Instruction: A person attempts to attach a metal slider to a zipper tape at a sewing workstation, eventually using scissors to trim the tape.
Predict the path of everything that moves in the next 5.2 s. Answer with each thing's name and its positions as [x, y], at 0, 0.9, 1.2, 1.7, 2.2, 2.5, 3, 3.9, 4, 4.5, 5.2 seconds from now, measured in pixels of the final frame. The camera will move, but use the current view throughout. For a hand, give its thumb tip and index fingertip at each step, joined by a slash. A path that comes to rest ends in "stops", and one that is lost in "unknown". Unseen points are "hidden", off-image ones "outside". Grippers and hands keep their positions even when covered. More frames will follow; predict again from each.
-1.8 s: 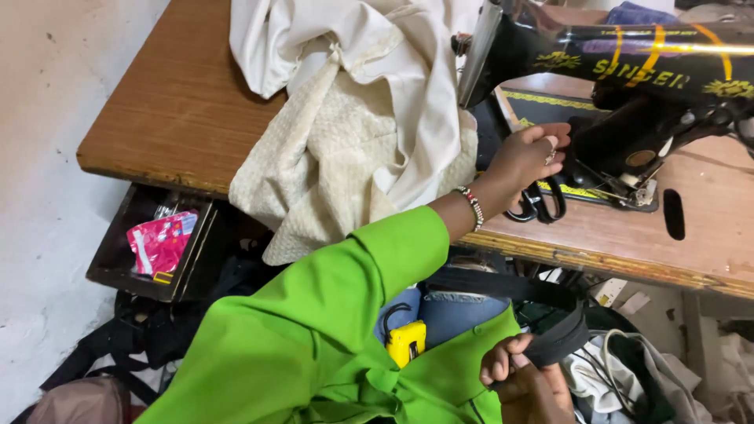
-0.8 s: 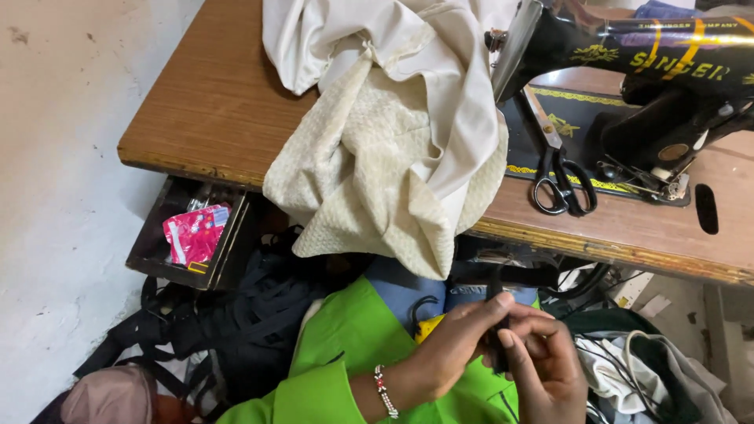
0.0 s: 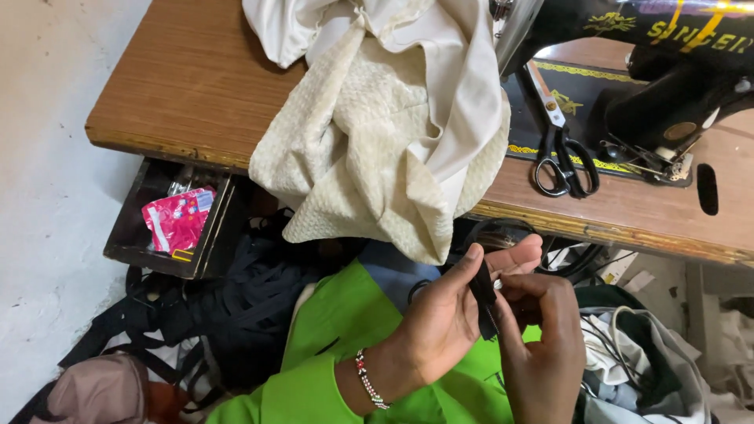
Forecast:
black zipper tape: [484, 292] [490, 257] [495, 255] [506, 252] [506, 248] [513, 249] [514, 255] [522, 269] [527, 270] [530, 275] [520, 272]
metal zipper slider: [496, 285] hidden hidden [541, 337] [532, 344] [534, 344] [532, 346] [517, 349] [522, 348] [524, 345] [510, 337]
left hand: [476, 247]/[531, 247] [478, 292]/[495, 283] [486, 288]/[493, 284] [517, 317]/[519, 259] [528, 324]/[506, 242] [532, 333]/[511, 251] [538, 344]/[511, 244] [523, 339]/[520, 302] [527, 341]/[527, 303] [526, 340]/[510, 323] [501, 336]/[484, 312]
right hand: [498, 295]/[505, 283] [529, 333]/[519, 317] [537, 340]/[529, 320] [543, 350]/[556, 341] [526, 357]/[554, 357] [526, 360]/[552, 358] [527, 358]/[549, 359] [527, 361]/[534, 347] [527, 360]/[537, 340] [527, 353]/[525, 343] [515, 346]/[513, 338]

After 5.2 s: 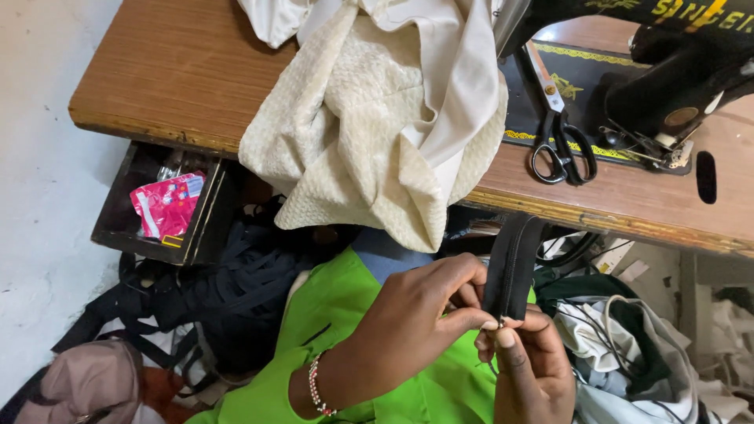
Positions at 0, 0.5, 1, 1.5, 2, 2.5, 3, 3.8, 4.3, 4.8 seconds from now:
black zipper tape: [512, 259] [509, 256] [509, 257] [527, 266] [516, 266] [515, 267] [529, 280] [543, 297] stops
metal zipper slider: [501, 324] [501, 326] [511, 315] [506, 326] [511, 331] [511, 329] [503, 341] stops
left hand: [491, 323]/[474, 299] [489, 326]/[465, 309] [511, 318]/[501, 303] [511, 313]/[497, 318] [517, 326]/[488, 334] [509, 325]/[487, 326] [502, 335]/[489, 329] [503, 337]/[492, 331] [507, 334]/[493, 330] [505, 343]/[502, 329]
right hand: [506, 333]/[504, 325] [504, 334]/[506, 328] [519, 327]/[517, 316] [506, 337]/[514, 325] [510, 341]/[512, 336] [513, 338]/[511, 338] [519, 333]/[513, 338] [511, 348]/[506, 314] [512, 343]/[506, 314] [520, 341]/[510, 320]

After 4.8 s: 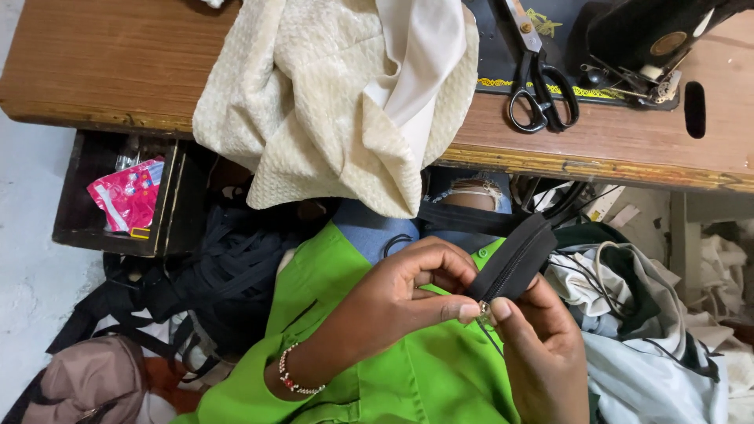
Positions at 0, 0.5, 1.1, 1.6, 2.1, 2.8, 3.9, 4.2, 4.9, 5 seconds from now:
black zipper tape: [520, 252] [525, 257] [519, 256] [521, 259] [525, 260] [530, 265] [528, 263] [530, 265] [525, 264] [524, 263]
metal zipper slider: [483, 310] [479, 311] [474, 308] [470, 305] [472, 306] [478, 306] [472, 301] [470, 305] [467, 296] [469, 297]
left hand: [479, 309]/[477, 294] [478, 308]/[480, 279] [465, 305]/[466, 295] [463, 299]/[467, 286] [463, 298]/[467, 290] [470, 304]/[475, 294] [463, 295]/[471, 291] [465, 296]/[473, 286] [462, 287]/[468, 277] [463, 287]/[470, 278]
right hand: [500, 303]/[490, 282] [496, 307]/[495, 285] [490, 305]/[487, 285] [483, 308]/[486, 284] [497, 302]/[486, 281] [497, 302]/[497, 284] [495, 302]/[486, 291] [494, 299]/[489, 291] [486, 297]/[490, 285] [488, 293]/[485, 285]

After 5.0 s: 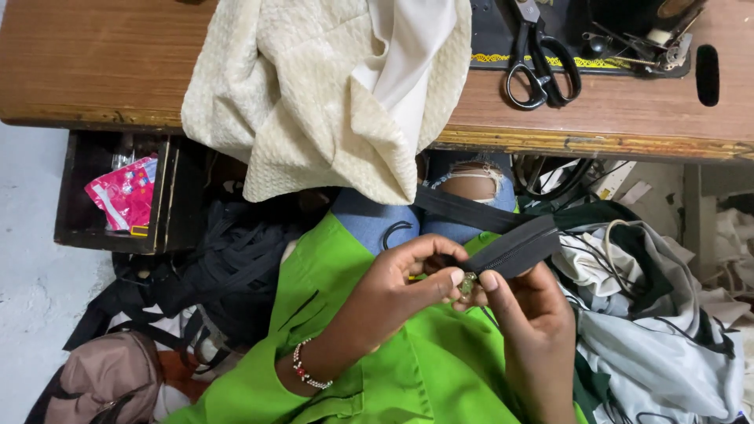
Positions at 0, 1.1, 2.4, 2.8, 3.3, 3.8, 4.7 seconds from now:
black zipper tape: [523, 245] [520, 227] [517, 231] [520, 236] [520, 241] [517, 240] [519, 252]
metal zipper slider: [467, 283] [482, 283] [475, 258] [480, 265] [484, 274] [482, 272] [470, 276]
left hand: [460, 273]/[467, 262] [470, 280]/[467, 277] [466, 276]/[475, 265] [469, 282]/[461, 277] [470, 275]/[463, 274] [461, 283]/[463, 276] [459, 272]/[464, 255]
right hand: [487, 277]/[485, 270] [473, 289]/[496, 281] [544, 273]/[519, 297] [498, 284]/[477, 304] [496, 285]/[494, 313] [494, 280]/[493, 319] [511, 325]/[487, 358]

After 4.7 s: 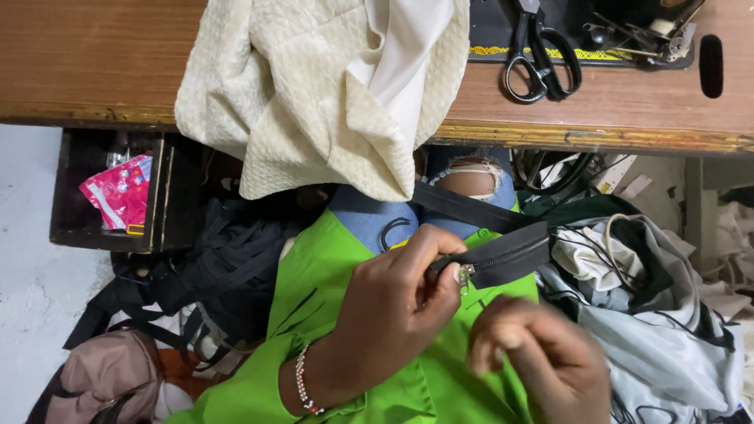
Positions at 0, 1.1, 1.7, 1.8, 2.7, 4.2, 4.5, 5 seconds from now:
black zipper tape: [514, 251] [503, 241] [496, 234] [493, 233] [501, 248] [477, 236] [475, 234] [488, 228]
metal zipper slider: [464, 276] [485, 297] [504, 311] [495, 302] [477, 315] [488, 312] [493, 303] [482, 290]
left hand: [454, 272]/[458, 255] [483, 307]/[448, 320] [503, 325]/[447, 332] [490, 316]/[444, 321] [465, 280]/[464, 296] [483, 277]/[450, 295] [483, 281]/[469, 287] [479, 273]/[481, 284]
right hand: [506, 326]/[482, 359] [488, 315]/[506, 308] [514, 323]/[546, 325] [505, 314]/[515, 299] [486, 326]/[499, 323] [499, 317]/[512, 314] [503, 311]/[511, 304] [485, 296]/[497, 287]

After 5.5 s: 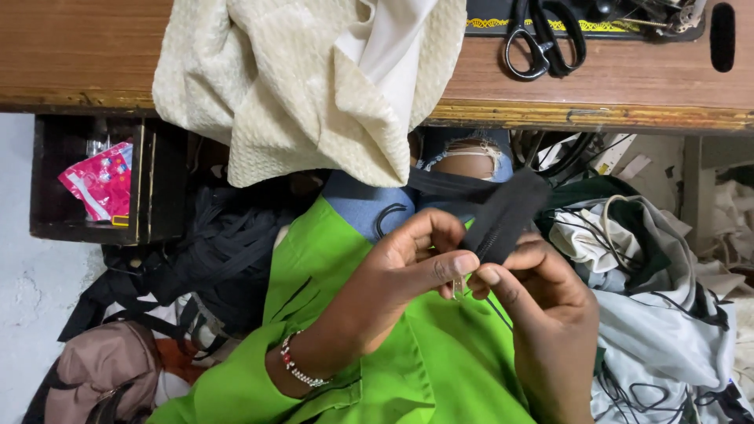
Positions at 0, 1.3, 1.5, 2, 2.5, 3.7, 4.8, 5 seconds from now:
black zipper tape: [507, 212] [441, 171] [430, 164] [450, 166] [506, 167] [559, 173] [538, 183] [543, 182]
metal zipper slider: [458, 284] [437, 245] [437, 234] [469, 228] [536, 242] [558, 258] [507, 249] [512, 246]
black-handled scissors: [530, 18] outside [540, 3] [526, 272] [549, 278] [632, 95] outside outside
left hand: [472, 261]/[465, 248] [440, 225]/[452, 211] [439, 215]/[443, 196] [468, 212]/[460, 204] [541, 225]/[537, 213] [574, 242]/[567, 226] [520, 234]/[506, 215] [514, 229]/[509, 218]
right hand: [484, 272]/[498, 279] [528, 49]/[565, 18] [538, 39]/[540, 61] [518, 367]/[517, 294] [510, 359]/[530, 311] [603, 147]/[635, 137] [503, 262]/[514, 258] [514, 257]/[522, 253]

